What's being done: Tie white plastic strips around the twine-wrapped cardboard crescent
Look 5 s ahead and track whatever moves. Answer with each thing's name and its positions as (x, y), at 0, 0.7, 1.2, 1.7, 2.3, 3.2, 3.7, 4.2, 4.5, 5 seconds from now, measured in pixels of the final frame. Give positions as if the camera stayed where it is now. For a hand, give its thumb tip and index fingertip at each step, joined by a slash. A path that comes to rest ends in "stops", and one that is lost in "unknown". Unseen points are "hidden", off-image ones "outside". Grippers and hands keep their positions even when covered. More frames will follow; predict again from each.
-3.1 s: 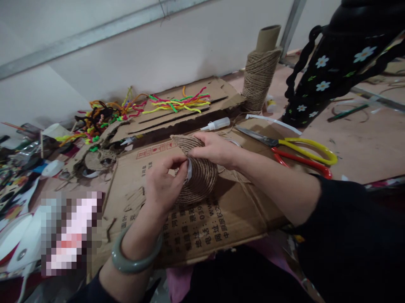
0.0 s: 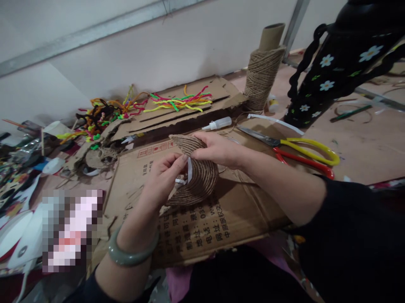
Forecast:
twine-wrapped cardboard crescent: (203, 174) (203, 175) (204, 172) (205, 169) (205, 170) (194, 165) stops
white plastic strip: (189, 169) (190, 171) (190, 160) (190, 159) (191, 161) (186, 164) (184, 166) stops
left hand: (191, 156)/(189, 166) (193, 159)/(190, 168) (193, 164)/(191, 175) (194, 168)/(191, 179) (195, 171)/(193, 181) (183, 160)/(185, 161) (183, 160)/(186, 162) (184, 160)/(186, 163) (184, 161)/(186, 164) (186, 161)/(184, 167)
right hand: (193, 157)/(192, 152) (194, 157)/(192, 152) (195, 153)/(192, 148) (195, 152)/(193, 147) (196, 152)/(193, 147) (190, 155)/(186, 147) (190, 155)/(186, 148) (191, 156)/(186, 149) (191, 155)/(187, 150) (191, 156)/(188, 152)

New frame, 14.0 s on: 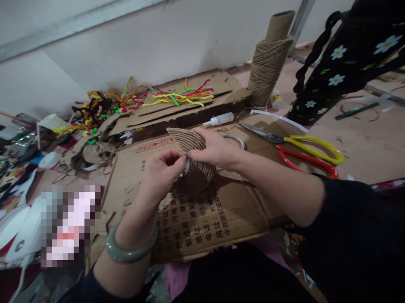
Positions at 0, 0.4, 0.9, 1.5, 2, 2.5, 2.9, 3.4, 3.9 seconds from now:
left hand: (189, 158)/(187, 163) (189, 158)/(186, 163) (189, 156)/(185, 162) (187, 154)/(184, 163) (189, 154)/(184, 162) (191, 150)/(184, 161) (185, 149)/(182, 161) (187, 153)/(185, 162) (190, 153)/(185, 160)

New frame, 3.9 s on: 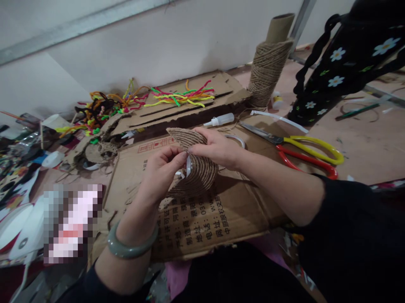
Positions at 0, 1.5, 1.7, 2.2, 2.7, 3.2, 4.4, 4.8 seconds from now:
twine-wrapped cardboard crescent: (202, 167) (205, 160) (206, 160) (207, 159) (205, 156) (196, 148) (196, 144) (192, 141)
white plastic strip: (189, 164) (191, 154) (192, 153) (192, 154) (189, 151) (180, 142) (179, 141) (175, 138)
left hand: (191, 153)/(187, 160) (199, 164)/(194, 167) (199, 164)/(194, 167) (199, 166)/(194, 170) (196, 161)/(193, 166) (188, 153)/(186, 156) (186, 152)/(185, 159) (184, 150)/(180, 157)
right hand: (190, 151)/(189, 145) (194, 143)/(193, 138) (194, 141)/(193, 137) (193, 142)/(192, 136) (194, 142)/(191, 133) (191, 147)/(188, 137) (188, 147)/(186, 130) (186, 149)/(184, 133)

